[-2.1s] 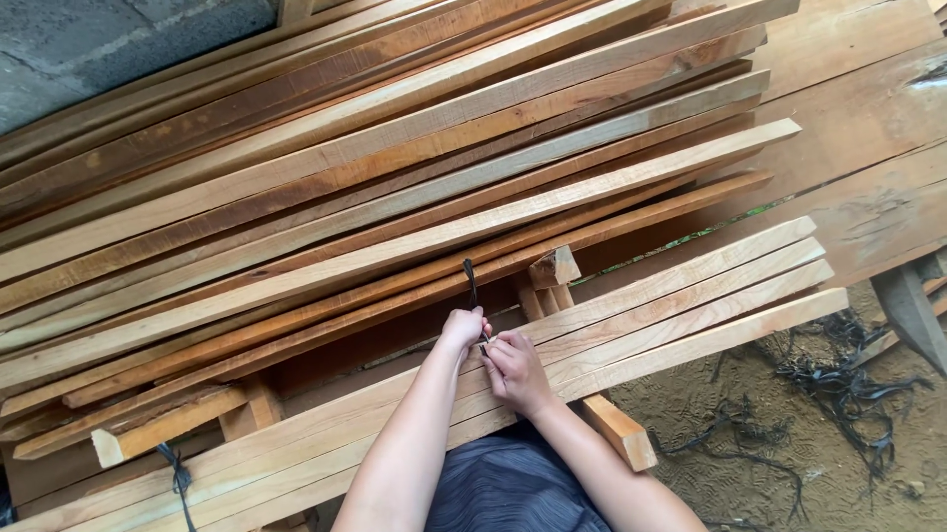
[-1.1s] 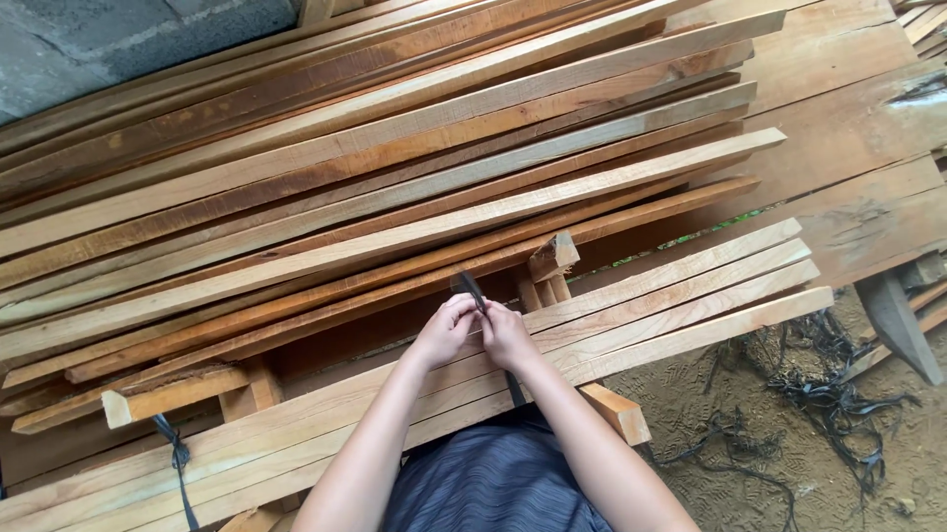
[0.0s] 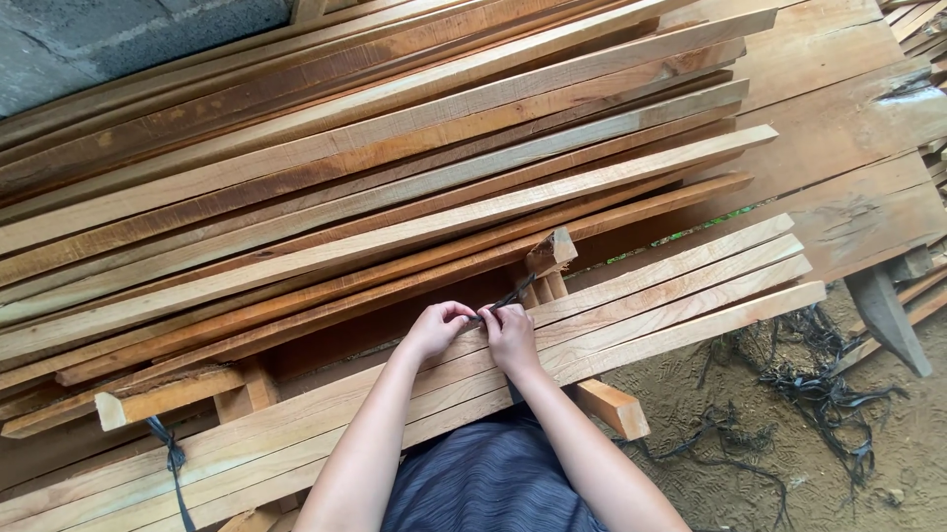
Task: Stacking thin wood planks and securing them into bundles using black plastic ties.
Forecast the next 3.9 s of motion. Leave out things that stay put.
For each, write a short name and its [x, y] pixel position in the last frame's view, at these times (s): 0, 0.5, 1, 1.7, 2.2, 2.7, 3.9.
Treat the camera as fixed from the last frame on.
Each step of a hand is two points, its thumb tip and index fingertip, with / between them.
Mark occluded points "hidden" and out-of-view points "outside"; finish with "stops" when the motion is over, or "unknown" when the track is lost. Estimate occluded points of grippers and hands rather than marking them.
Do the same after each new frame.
left hand: [466, 323]/[473, 314] [474, 311]/[476, 310] [475, 308]/[476, 312] [480, 316]/[480, 314] [482, 318]/[481, 317] [483, 322]/[482, 318] [482, 295]/[478, 293]
right hand: [484, 312]/[481, 315] [481, 307]/[481, 314] [479, 307]/[480, 319] [474, 322]/[480, 311] [485, 322]/[486, 321] [476, 333]/[489, 331] [480, 341]/[491, 349]

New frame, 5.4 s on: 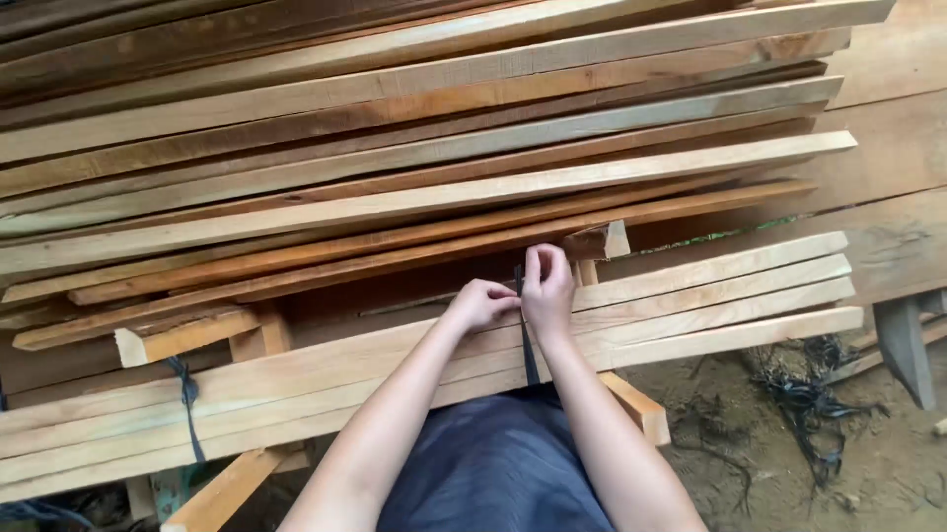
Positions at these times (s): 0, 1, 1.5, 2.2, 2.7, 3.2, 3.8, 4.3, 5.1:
bundle of thin wood planks: [385, 380] [385, 380] [385, 380] [385, 380] [385, 380] [385, 380] [358, 392] [330, 407] [302, 409]
left hand: [519, 305]/[517, 300] [502, 305]/[501, 302] [473, 416]/[448, 348] [462, 415]/[457, 357] [465, 411]/[458, 357] [381, 394]/[392, 387] [278, 427]/[316, 412] [315, 472]/[325, 462] [98, 472]/[151, 445]
right hand: [526, 253]/[528, 254] [509, 273]/[512, 262] [484, 394]/[490, 334] [505, 407]/[488, 348] [497, 409]/[485, 354] [457, 386]/[456, 335] [358, 374]/[395, 346] [278, 390]/[279, 370] [74, 448]/[153, 413]

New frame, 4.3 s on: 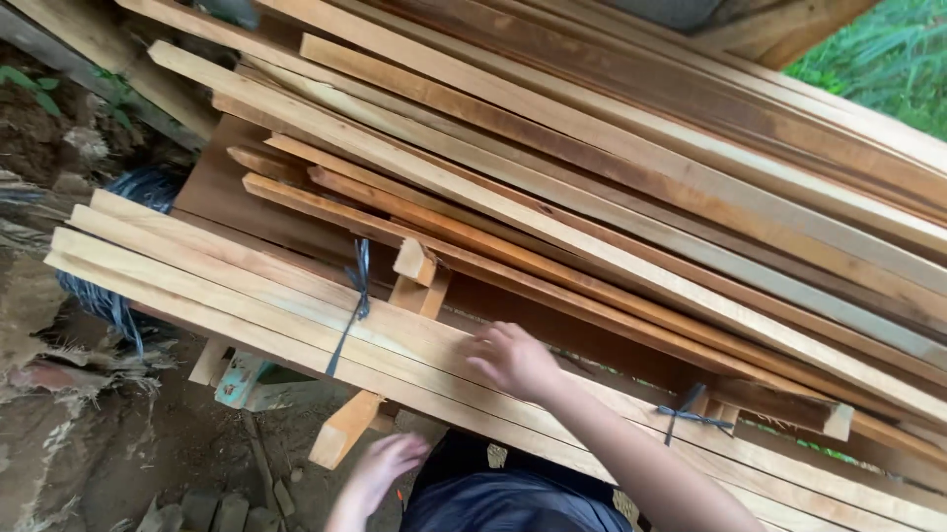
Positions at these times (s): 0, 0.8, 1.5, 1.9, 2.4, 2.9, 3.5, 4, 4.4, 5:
bundle of thin wood planks: [511, 399] [468, 381] [521, 390] [521, 390] [531, 390] [526, 394] [525, 394] [520, 401] [531, 401] [537, 430]
black plastic tie: [676, 414] [676, 414] [676, 414] [676, 414] [676, 414] [676, 414] [676, 414] [683, 413] [692, 409] [701, 522]
left hand: [411, 436]/[418, 431] [268, 319]/[299, 321] [316, 398]/[331, 398] [606, 451]/[599, 441] [686, 425]/[641, 396] [646, 416]/[630, 381] [541, 382]/[515, 353] [533, 385]/[500, 358] [534, 391]/[503, 357] [501, 444]/[506, 389]
right hand: [474, 355]/[480, 338] [284, 292]/[328, 297] [444, 365]/[441, 322] [607, 437]/[633, 407] [742, 481]/[668, 476] [735, 477]/[657, 481] [584, 399]/[603, 390] [578, 397]/[593, 390] [581, 394]/[594, 388] [583, 482]/[622, 440]

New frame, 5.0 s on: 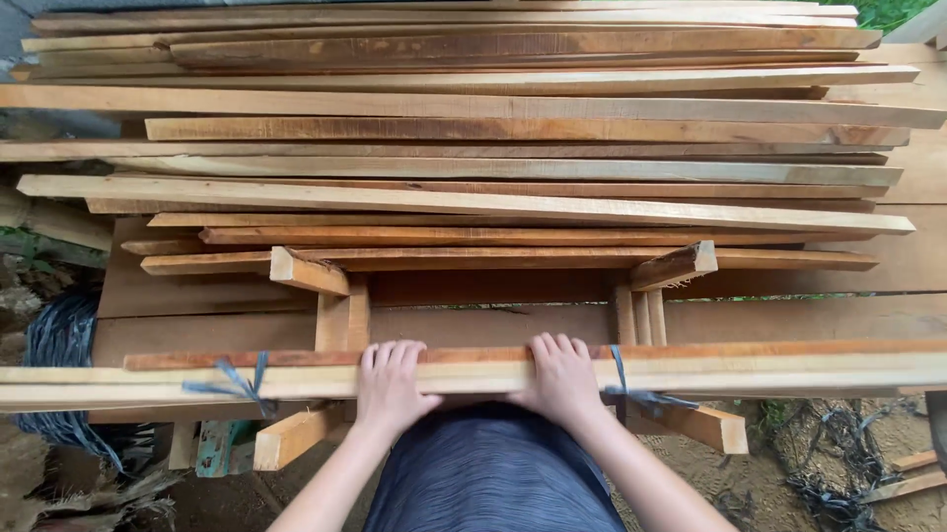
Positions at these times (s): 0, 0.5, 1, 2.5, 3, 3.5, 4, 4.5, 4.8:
bundle of thin wood planks: [466, 372] [470, 389] [486, 381] [488, 380] [444, 393] [348, 376] [335, 369] [403, 371] [403, 371]
black plastic tie: [623, 390] [628, 410] [640, 403] [618, 388] [617, 369] [617, 369] [617, 369] [617, 369] [617, 381]
left hand: [436, 396]/[421, 347] [442, 407]/[434, 363] [526, 327]/[509, 331] [609, 372]/[609, 358] [305, 474]/[326, 457] [191, 406]/[238, 375] [224, 379]/[255, 362] [258, 410]/[278, 402] [376, 424]/[380, 415]
right hand: [512, 398]/[532, 348] [517, 412]/[525, 362] [565, 380]/[560, 381] [629, 386]/[594, 401] [386, 370]/[378, 354] [180, 376]/[242, 350] [165, 377]/[227, 354] [266, 342]/[283, 328] [435, 323]/[458, 325]

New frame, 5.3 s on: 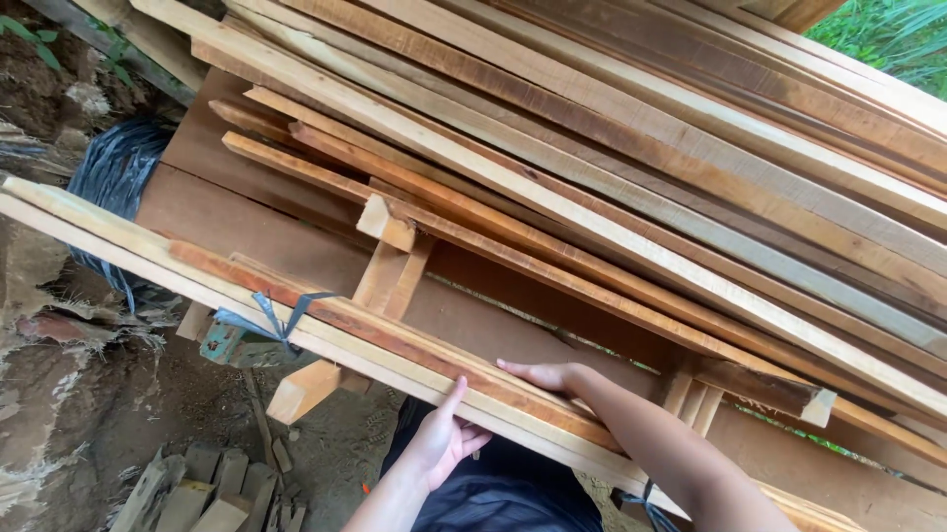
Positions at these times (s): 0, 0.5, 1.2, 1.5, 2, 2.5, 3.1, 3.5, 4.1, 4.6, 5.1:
bundle of thin wood planks: [488, 399] [491, 400] [525, 360] [524, 357] [550, 355] [555, 350] [545, 357] [525, 349] [502, 348] [501, 347] [501, 359]
black plastic tie: [645, 499] [642, 506] [672, 395] [667, 391] [659, 398] [659, 398] [659, 398] [659, 398] [662, 382] [660, 383] [661, 391]
left hand: [458, 382]/[481, 391] [479, 382]/[486, 387] [490, 350]/[500, 346] [488, 353]/[501, 354] [607, 391]/[604, 389] [677, 377]/[654, 356] [656, 383]/[658, 353] [491, 380]/[494, 399] [427, 309]/[422, 333] [424, 308]/[433, 341] [405, 346]/[423, 346]
right hand: [502, 361]/[509, 380] [504, 366]/[507, 389] [529, 345]/[561, 326] [524, 348]/[562, 328] [649, 447]/[619, 450] [700, 412]/[655, 410] [712, 414]/[660, 417] [589, 419]/[600, 388] [522, 335]/[550, 339] [522, 336]/[543, 331] [515, 357]/[544, 339]

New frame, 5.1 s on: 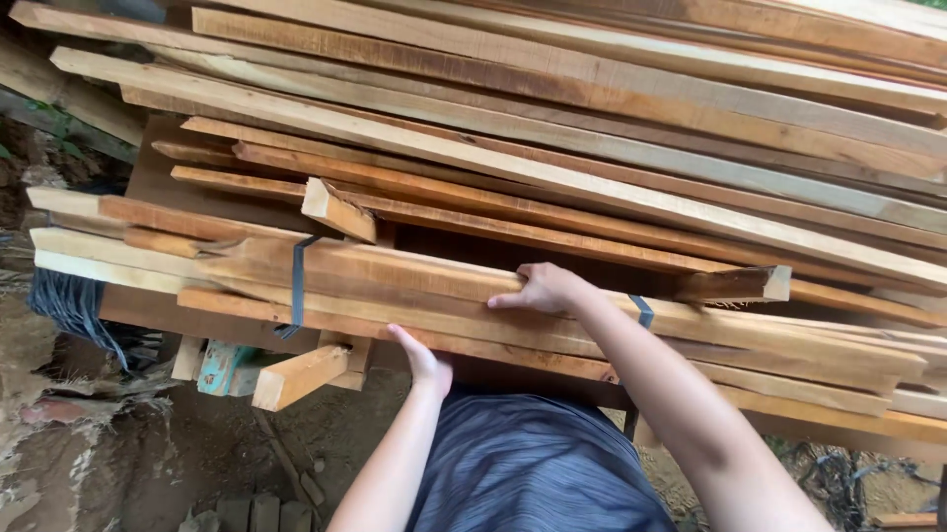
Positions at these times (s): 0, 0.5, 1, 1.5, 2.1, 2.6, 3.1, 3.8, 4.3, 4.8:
bundle of thin wood planks: [481, 313] [479, 335] [494, 366] [490, 352] [526, 359] [501, 359] [486, 354] [443, 346] [453, 346] [456, 332]
black plastic tie: [642, 312] [656, 358] [659, 392] [618, 367] [626, 366] [620, 368] [651, 384] [643, 387] [637, 389] [635, 387]
left hand: [385, 317]/[408, 321] [397, 344]/[422, 354] [539, 382]/[554, 388] [676, 347]/[632, 349] [701, 355]/[641, 341] [671, 348]/[643, 344] [433, 370]/[443, 366] [365, 327]/[396, 316] [373, 325]/[401, 323] [386, 318]/[405, 319]
right hand: [489, 304]/[519, 287] [497, 359]/[527, 312] [518, 390]/[538, 345] [694, 401]/[656, 401] [770, 374]/[682, 364] [724, 374]/[655, 378] [476, 353]/[495, 325] [422, 337]/[446, 328] [489, 318]/[506, 330] [488, 296]/[514, 319]

